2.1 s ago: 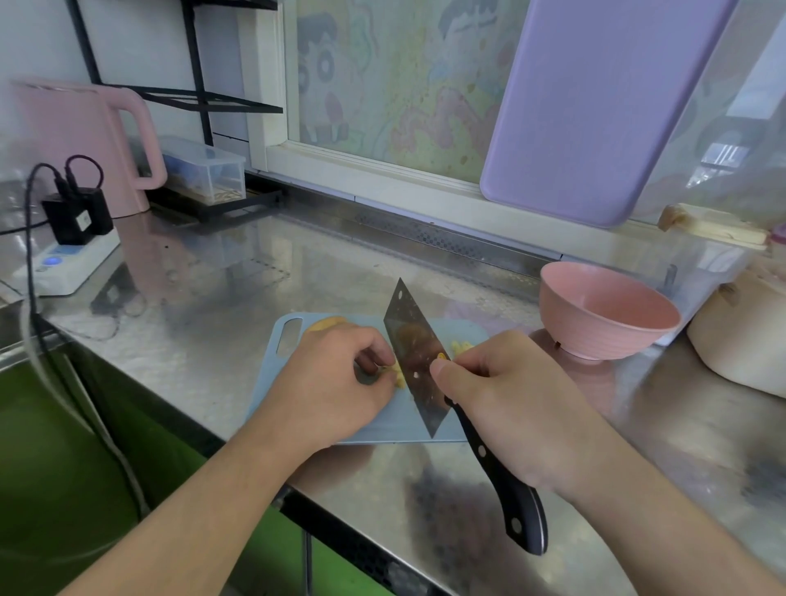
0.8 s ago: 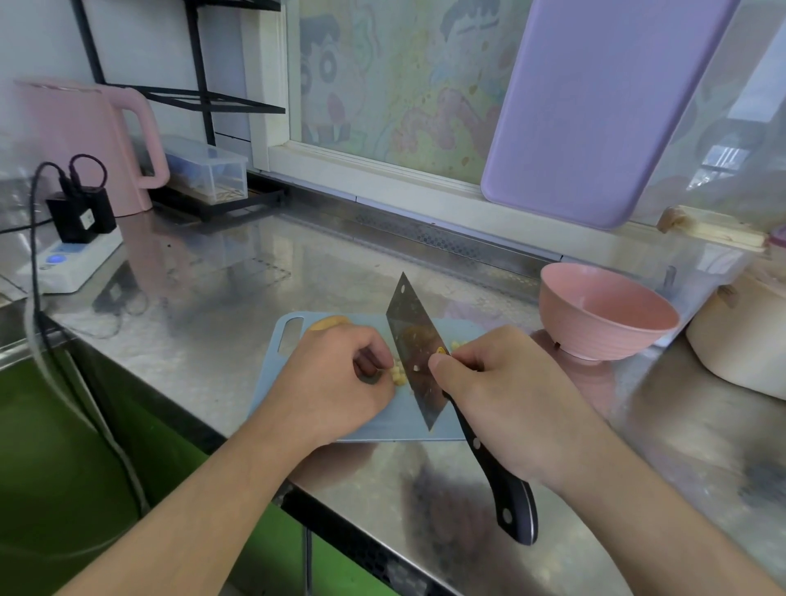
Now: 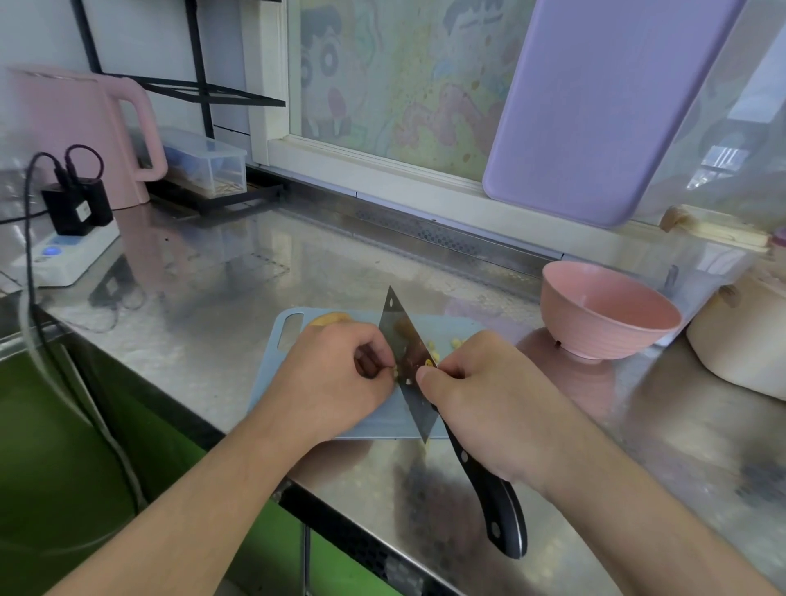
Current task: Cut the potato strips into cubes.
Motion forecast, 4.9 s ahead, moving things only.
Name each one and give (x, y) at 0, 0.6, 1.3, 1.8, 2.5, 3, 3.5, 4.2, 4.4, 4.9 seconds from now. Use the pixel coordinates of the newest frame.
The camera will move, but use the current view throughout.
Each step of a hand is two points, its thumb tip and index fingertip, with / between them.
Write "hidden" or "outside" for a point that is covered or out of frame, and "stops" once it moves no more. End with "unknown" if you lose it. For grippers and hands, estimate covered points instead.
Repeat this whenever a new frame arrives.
cleaver with black handle: (410, 376) (420, 372) (429, 367) (422, 371) (411, 366) (421, 361) (407, 370) (417, 367) (414, 368) (407, 374)
left hand: (388, 373)/(392, 371) (387, 374)/(397, 365) (387, 374)/(402, 358) (385, 373)/(396, 352) (389, 371)/(394, 358) (380, 372)/(393, 356) (385, 378)/(394, 361) (372, 370)/(389, 355) (365, 364)/(385, 351) (363, 359)/(380, 346)
right hand: (428, 368)/(472, 400) (435, 360)/(492, 396) (443, 353)/(500, 394) (437, 358)/(498, 396) (427, 356)/(474, 397) (435, 352)/(490, 394) (420, 361)/(463, 393) (434, 356)/(486, 400) (431, 357)/(485, 399) (427, 363)/(466, 394)

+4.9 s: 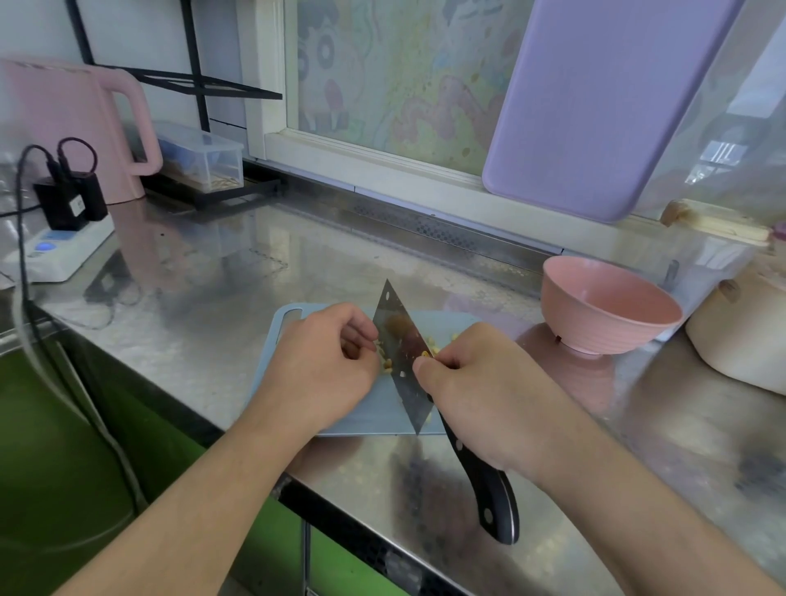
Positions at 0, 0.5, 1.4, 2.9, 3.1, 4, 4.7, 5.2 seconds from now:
cleaver with black handle: (408, 370) (414, 372) (451, 345) (475, 328) (477, 322) (468, 370) (462, 372) (471, 372)
bunch of cut potato strips and cubes: (384, 359) (400, 355) (427, 356) (514, 359) stops
left hand: (363, 355)/(381, 342) (383, 358)/(389, 357) (378, 357)/(394, 357) (436, 359)/(466, 351) (442, 379)/(469, 383) (445, 345)/(460, 349) (421, 348)/(433, 345) (482, 363)/(468, 356)
right hand: (428, 359)/(468, 389) (431, 363)/(484, 397) (470, 338)/(528, 382) (492, 321)/(526, 378) (500, 318)/(536, 372) (488, 392)/(489, 383) (490, 393)/(483, 383) (481, 409)/(528, 392)

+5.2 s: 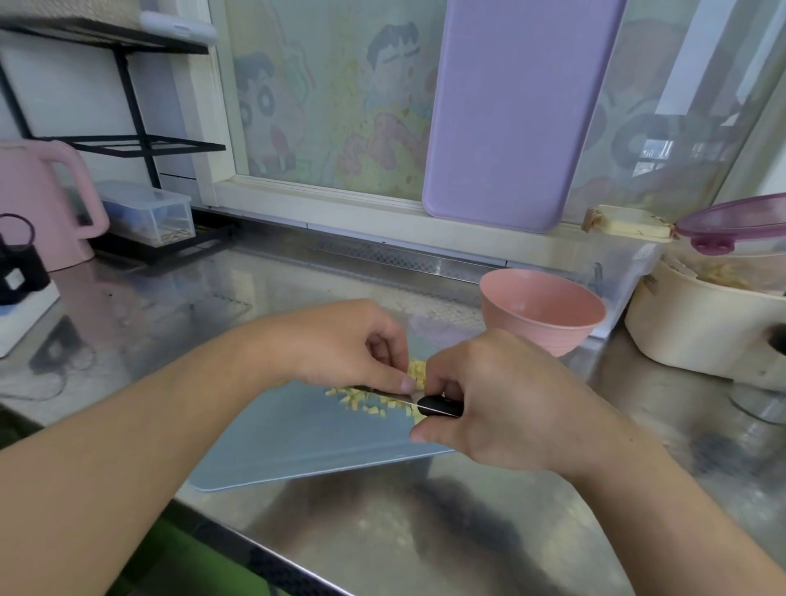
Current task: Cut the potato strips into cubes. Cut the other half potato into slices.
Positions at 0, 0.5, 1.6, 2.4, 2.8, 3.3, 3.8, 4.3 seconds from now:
cleaver with black handle: (400, 398) (401, 395) (397, 372) (347, 401) (375, 380) (400, 367) (392, 366) (398, 357)
bunch of cut potato strips and cubes: (387, 398) (387, 398) (387, 398) (378, 374) (386, 373) (371, 411) stops
potato half: (272, 365) (272, 365) (272, 365) (279, 364) (286, 368) (289, 372) (306, 396) (298, 395)
left hand: (414, 387)/(402, 382) (434, 365)/(413, 367) (354, 260)/(364, 285) (289, 364)/(285, 337) (304, 365)/(297, 344) (317, 370)/(306, 349) (305, 364)/(313, 370) (320, 411)/(313, 378)
right hand: (408, 434)/(450, 412) (411, 433)/(450, 412) (422, 400)/(457, 403) (374, 398)/(385, 437) (404, 378)/(424, 414) (429, 364)/(444, 398) (419, 362)/(431, 398) (424, 371)/(437, 392)

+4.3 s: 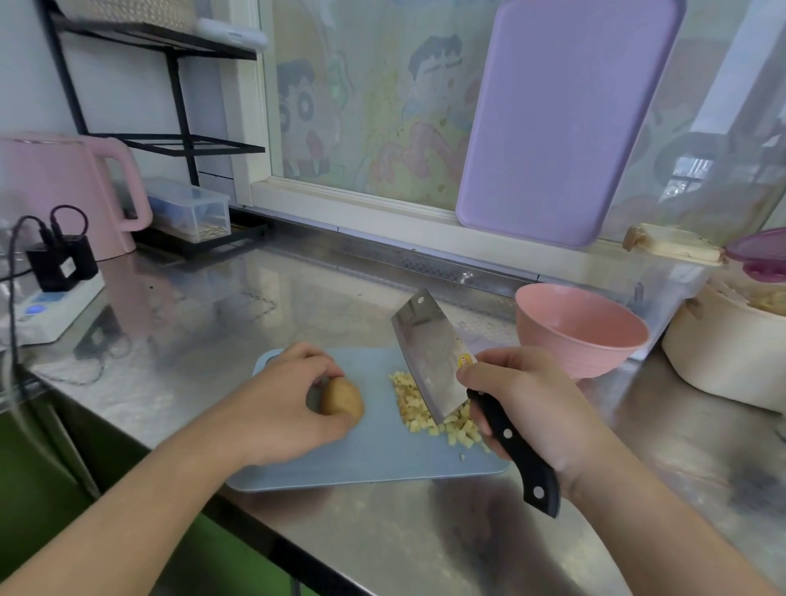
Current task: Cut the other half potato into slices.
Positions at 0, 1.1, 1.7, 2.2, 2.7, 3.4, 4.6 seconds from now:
cleaver with black handle: (440, 367) (390, 385) (398, 372) (397, 381) (398, 384) (392, 388) (390, 368)
potato half: (340, 399) (362, 391) stops
left hand: (357, 416)/(349, 382) (356, 366)/(364, 369) (360, 361)/(358, 366) (361, 363)/(357, 370) stops
right hand: (465, 383)/(480, 406) (416, 388)/(439, 427) (422, 367)/(448, 414) (422, 378)/(452, 417) (423, 380)/(450, 423) (420, 379)/(431, 401) (417, 355)/(436, 397)

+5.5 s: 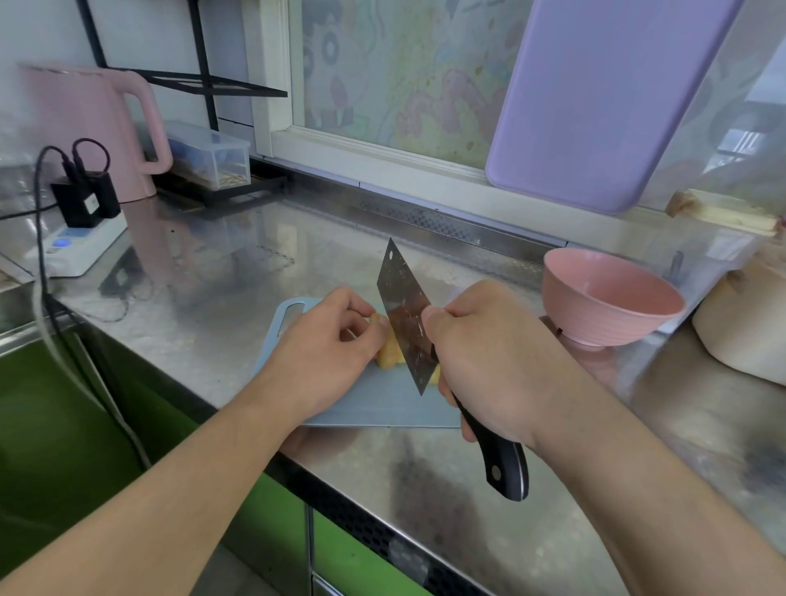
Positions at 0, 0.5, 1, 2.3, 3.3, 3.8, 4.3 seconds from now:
cleaver with black handle: hidden hidden (385, 306) (407, 315) (408, 327) (399, 320) (391, 311)

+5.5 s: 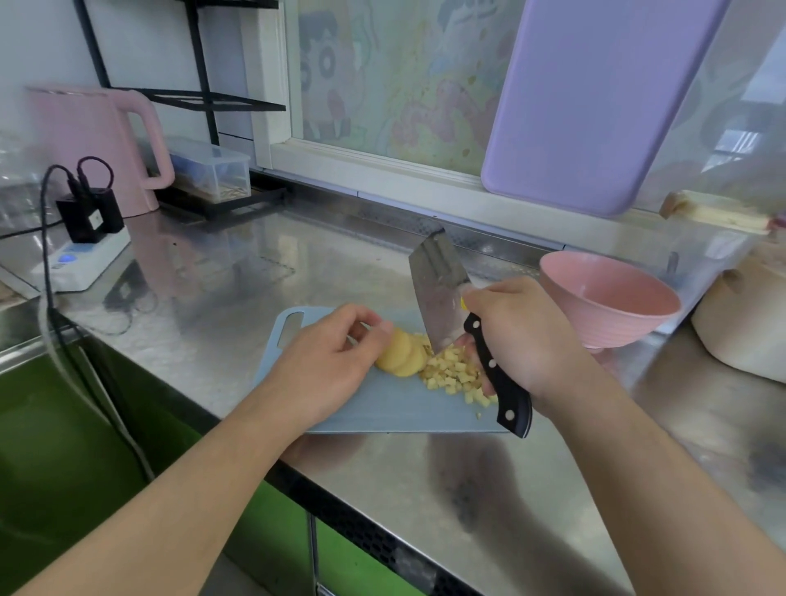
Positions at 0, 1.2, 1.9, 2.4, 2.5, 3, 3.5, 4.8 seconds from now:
cleaver with black handle: (447, 305) (458, 298) (452, 300) (457, 299) (457, 298) (462, 294) (432, 307) (399, 341)
potato half: (395, 350) (375, 328) (347, 344) (357, 342) (361, 340) (359, 344) stops
small potato end slice: (422, 345) (422, 345) (422, 345) (422, 345) (422, 345) (389, 337) (358, 330) hidden
left hand: (389, 321)/(385, 328) (384, 322)/(378, 300) (362, 370)/(370, 327) (381, 359)/(374, 313) (394, 356)/(386, 307) (388, 312)/(394, 315) (362, 313)/(353, 316) (377, 355)/(371, 320)
right hand: (475, 307)/(473, 332) (482, 298)/(483, 332) (476, 300)/(483, 328) (478, 301)/(473, 329) (483, 300)/(485, 336) (484, 296)/(482, 325) (457, 309)/(465, 345) (417, 340)/(429, 375)

